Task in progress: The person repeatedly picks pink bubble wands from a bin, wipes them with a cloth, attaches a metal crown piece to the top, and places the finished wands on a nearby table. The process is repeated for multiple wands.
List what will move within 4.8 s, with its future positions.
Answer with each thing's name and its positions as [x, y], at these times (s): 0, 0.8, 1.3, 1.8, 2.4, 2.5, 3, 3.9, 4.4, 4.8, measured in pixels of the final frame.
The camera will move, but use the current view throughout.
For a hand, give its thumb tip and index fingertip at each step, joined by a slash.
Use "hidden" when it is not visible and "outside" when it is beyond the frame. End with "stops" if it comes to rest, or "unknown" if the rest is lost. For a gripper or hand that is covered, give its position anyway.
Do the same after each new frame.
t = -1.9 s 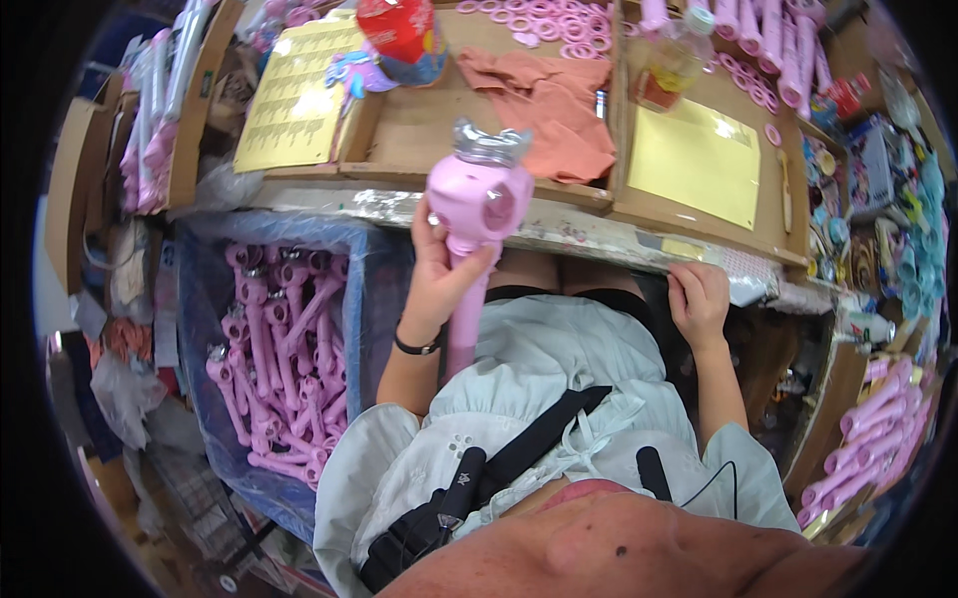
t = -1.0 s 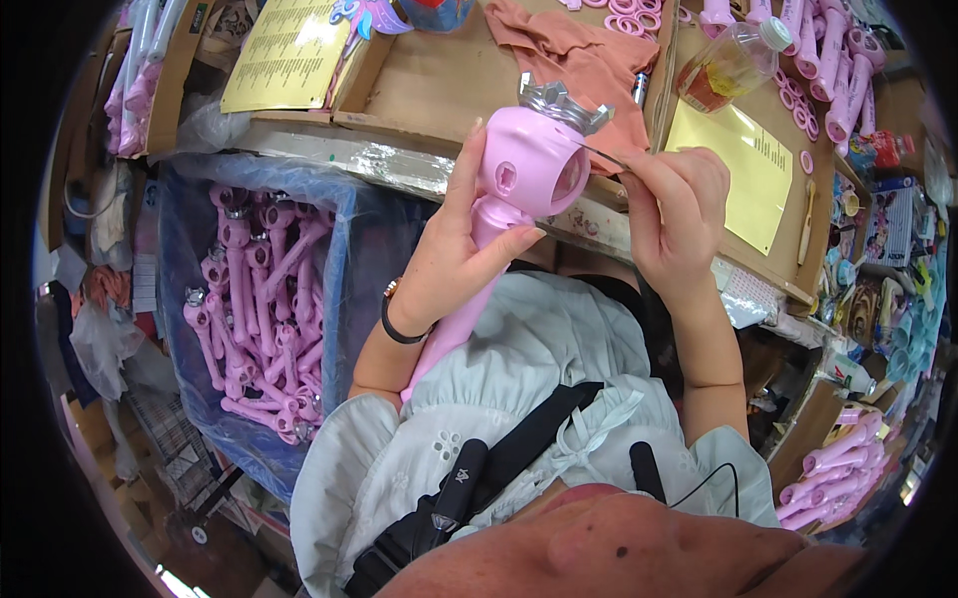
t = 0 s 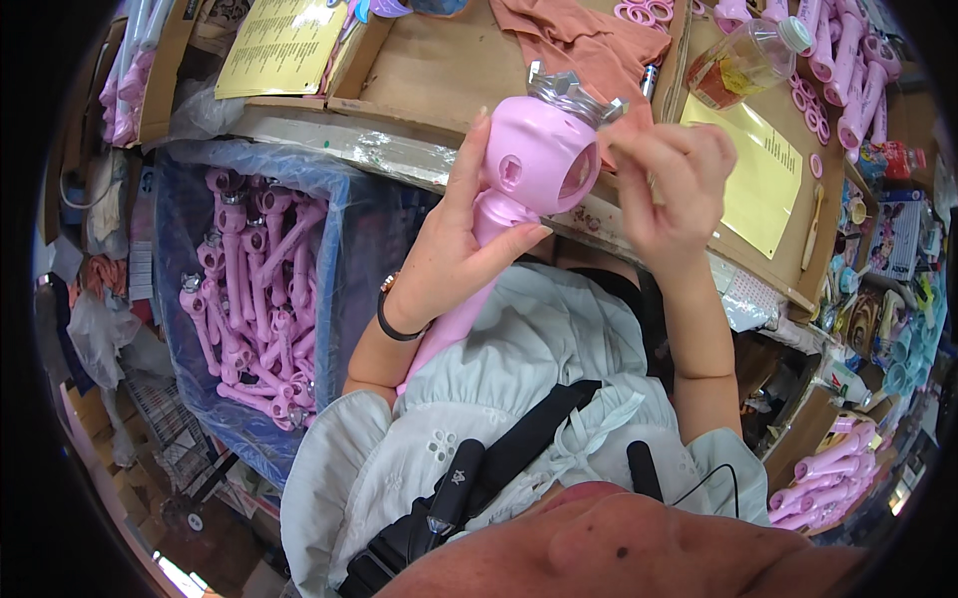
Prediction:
pink bubble wand with silver crown: [494, 235] [494, 234] [494, 236] [496, 235] [507, 235] [511, 235] [559, 266] [401, 235] [408, 241] [409, 240]
small scraper blade with yellowish grip: [608, 135] [583, 153] [558, 163] [582, 142] [676, 250] stops
left hand: [539, 232]/[478, 117] [534, 235]/[478, 118] [538, 236]/[480, 119] [542, 237]/[484, 120] [548, 253]/[475, 132] [550, 263]/[464, 144] [557, 309]/[499, 187] [333, 240]/[355, 182] [337, 241]/[364, 185] [341, 239]/[367, 184]
right hand: [613, 167]/[606, 150] [613, 167]/[609, 143] [614, 173]/[600, 149] [613, 167]/[603, 144] [684, 259]/[690, 256] [681, 259]/[686, 255] [658, 198]/[686, 142] [766, 143]/[768, 123] stops

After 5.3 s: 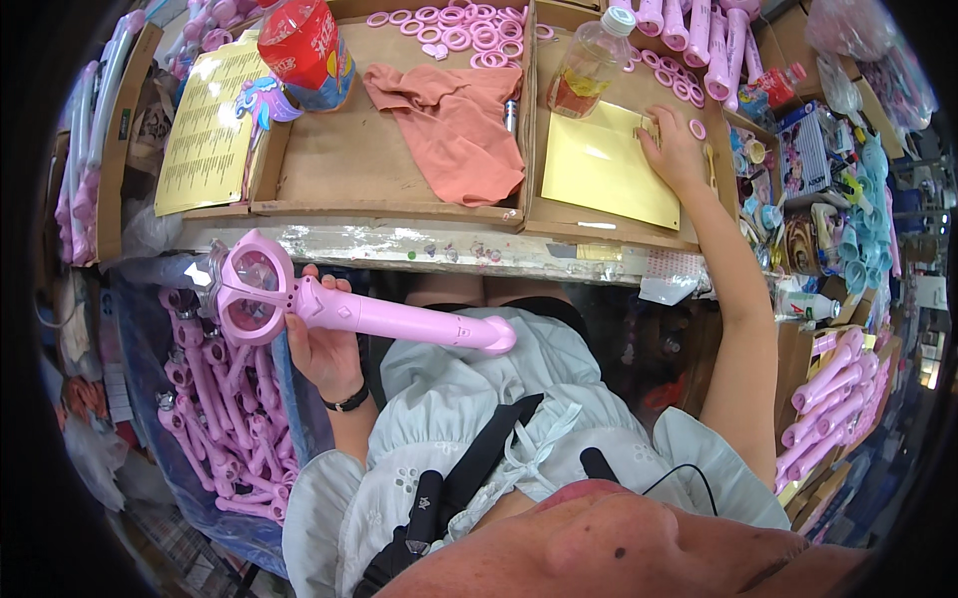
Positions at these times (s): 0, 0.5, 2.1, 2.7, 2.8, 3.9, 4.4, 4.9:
pink bubble wand with silver crown: [343, 311] [345, 309] [383, 297] [381, 300] [381, 301] [385, 308] [352, 307] [387, 119]
clear label sticker with black text: hidden [656, 132] [489, 260] [479, 265] [478, 266] [479, 260] [472, 308] [446, 215]
left hand: [287, 320]/[296, 272] [289, 319]/[297, 271] [326, 372]/[315, 287] [326, 373]/[310, 286] unknown
right hand: [643, 133]/[650, 117] [646, 132]/[648, 119] [527, 260]/[536, 255] unknown

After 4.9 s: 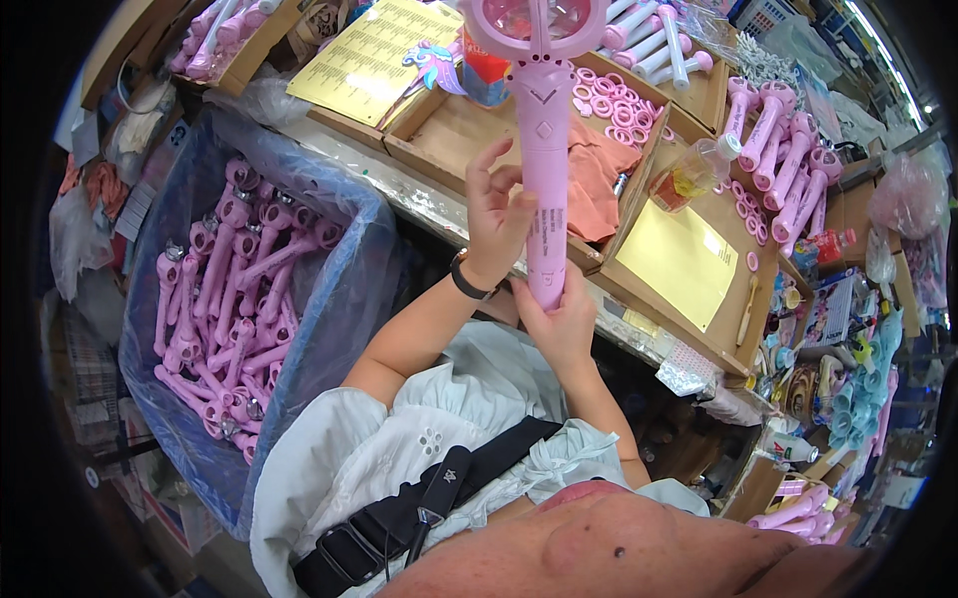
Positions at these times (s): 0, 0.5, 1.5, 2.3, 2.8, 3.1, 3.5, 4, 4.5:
pink bubble wand with silver crown: [545, 135] [516, 160] [526, 199] [526, 206] [506, 221] [536, 215] [529, 224] [526, 214] [701, 185]
clear label sticker with black text: [551, 229] [532, 248] hidden hidden hidden hidden hidden hidden hidden
left hand: [534, 186]/[511, 137] [527, 211]/[545, 194] [537, 216]/[543, 198] [506, 206]/[551, 175] [462, 168]/[531, 160] [496, 148]/[487, 116] [492, 146]/[491, 121] [503, 144]/[476, 111] [502, 175]/[471, 126]
right hand: [514, 286]/[542, 259] [507, 311]/[528, 281] [493, 350]/[501, 317] [500, 355]/[512, 327] [501, 368]/[506, 337] [517, 353]/[525, 322] [521, 362]/[519, 327] [521, 329]/[546, 296] [647, 309]/[657, 273]

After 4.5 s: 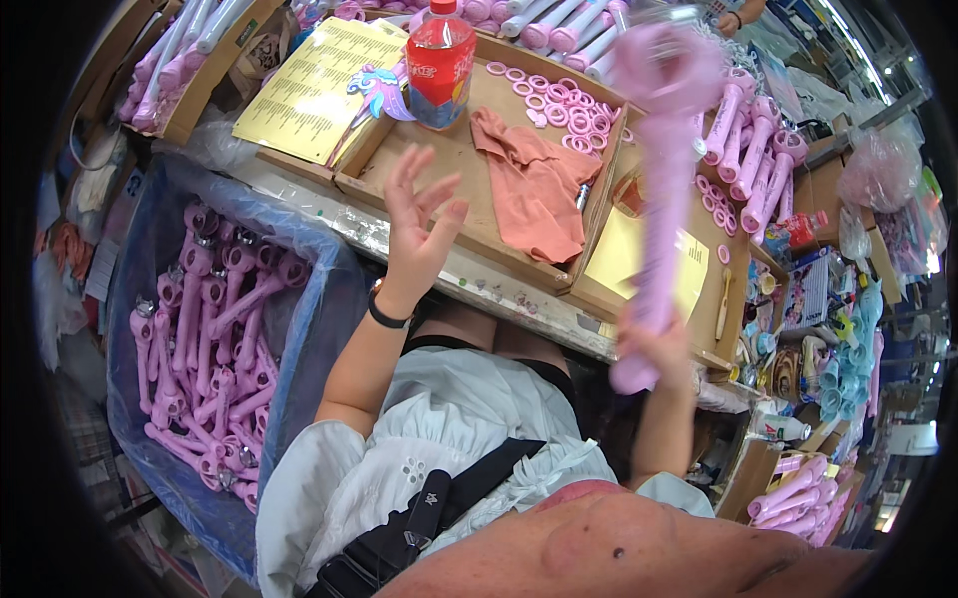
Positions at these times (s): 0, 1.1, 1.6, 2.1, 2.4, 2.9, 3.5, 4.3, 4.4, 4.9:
second pink bubble wand with silver crown: [256, 296] [256, 296] [264, 296] [279, 312] [273, 345] [284, 242] [545, 266] [508, 269] [434, 292] [439, 288]
salmon-orange cloth: [536, 185] [536, 185] [536, 185] [536, 185] [529, 181] [563, 166] [526, 217] [482, 327] [491, 289] [485, 252]
left hand: [459, 208]/[422, 159] [332, 355]/[343, 345] [244, 324]/[239, 315] [266, 345]/[254, 332] [263, 367]/[265, 375] [353, 353]/[337, 314] [493, 386]/[515, 352] [437, 326]/[437, 248] [389, 338]/[411, 223] [458, 322]/[449, 268]
right hand: [622, 328]/[628, 288] [702, 88]/[710, 86] [828, 294]/[831, 292] [806, 351]/[810, 345] [563, 240]/[552, 216] [632, 148]/[603, 129] [615, 229]/[580, 179] [477, 338]/[497, 292] [458, 368]/[465, 314] [433, 337]/[459, 279]

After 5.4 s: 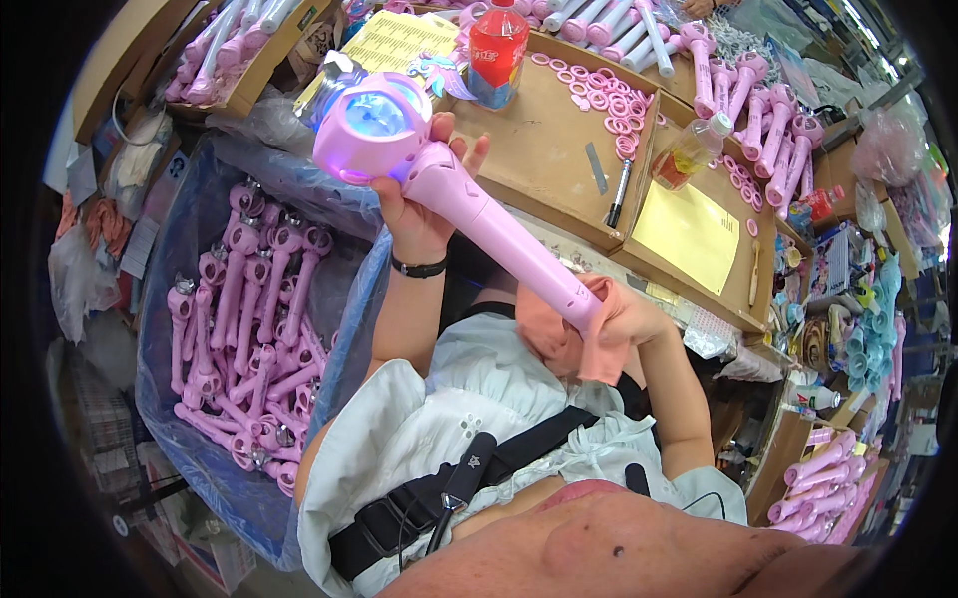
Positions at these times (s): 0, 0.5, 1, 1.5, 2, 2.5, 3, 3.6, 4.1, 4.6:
second pink bubble wand with silver crown: [476, 214] [472, 172] [484, 164] [510, 185] [505, 228] [559, 228] [560, 238] [557, 239] [555, 224] [546, 217]
salmon-orange cloth: [576, 329] [541, 285] [526, 296] [521, 290] [535, 191] stops
small scraper blade with yellowish grip: [654, 292] [654, 292] [654, 292] [654, 292] [656, 296] [658, 300] [582, 228] [575, 238] [667, 246] [728, 379]
left hand: [356, 194]/[431, 116] [407, 150]/[476, 127] [423, 128]/[486, 129] [473, 151]/[513, 163] [480, 242]/[522, 238] [531, 208]/[572, 242] [530, 213]/[574, 246] [528, 213]/[574, 245] [548, 230]/[558, 234] [540, 222]/[551, 231]
right hand: [593, 337]/[554, 295] [545, 294]/[559, 243] [518, 292]/[528, 247] [530, 228]/[526, 207] [635, 237]/[644, 220] [646, 311]/[651, 300] [585, 240]/[592, 232] [584, 239]/[592, 233] [664, 262]/[670, 257] [745, 373]/[738, 376]

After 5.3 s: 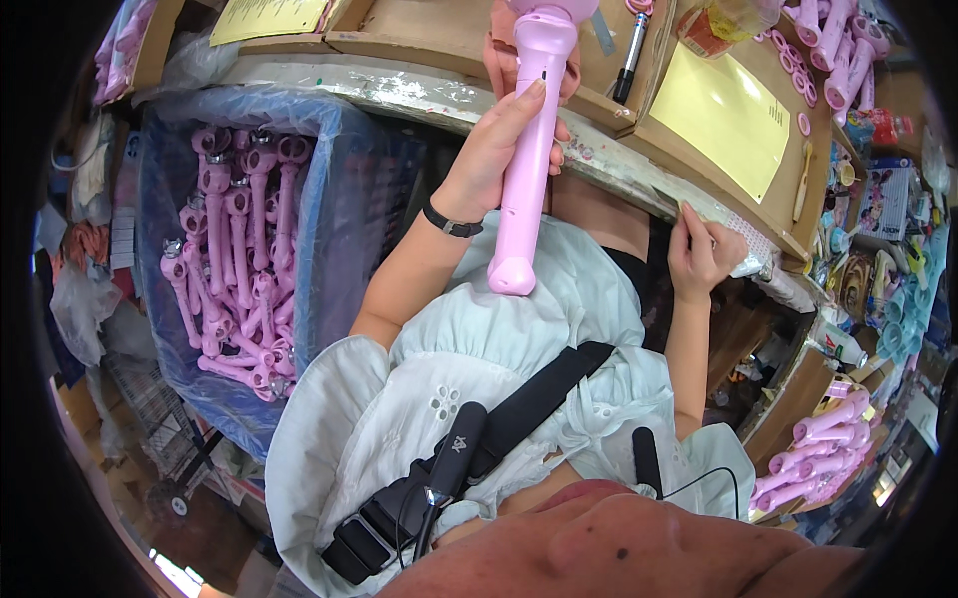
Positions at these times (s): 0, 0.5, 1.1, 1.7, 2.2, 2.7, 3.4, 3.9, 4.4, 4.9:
second pink bubble wand with silver crown: [534, 120] [531, 111] [541, 96] [543, 99] [487, 68] [566, 128] [591, 171] [595, 173] [597, 175] [587, 180]
left hand: [535, 84]/[554, 106] [520, 46]/[555, 69] [495, 44]/[557, 56] [484, 31]/[546, 55] [487, 70]/[520, 40] [544, 117]/[583, 78] [580, 173]/[617, 109] [603, 170]/[621, 126] [597, 160]/[613, 110] [576, 165]/[606, 112]
right hand: [687, 219]/[688, 210] [612, 239]/[597, 229] [603, 209]/[534, 219] [647, 155]/[544, 163] [571, 272]/[571, 165] [560, 233]/[587, 180] [612, 294]/[579, 260] [598, 281]/[585, 248] [638, 275]/[585, 260] [620, 282]/[574, 259]

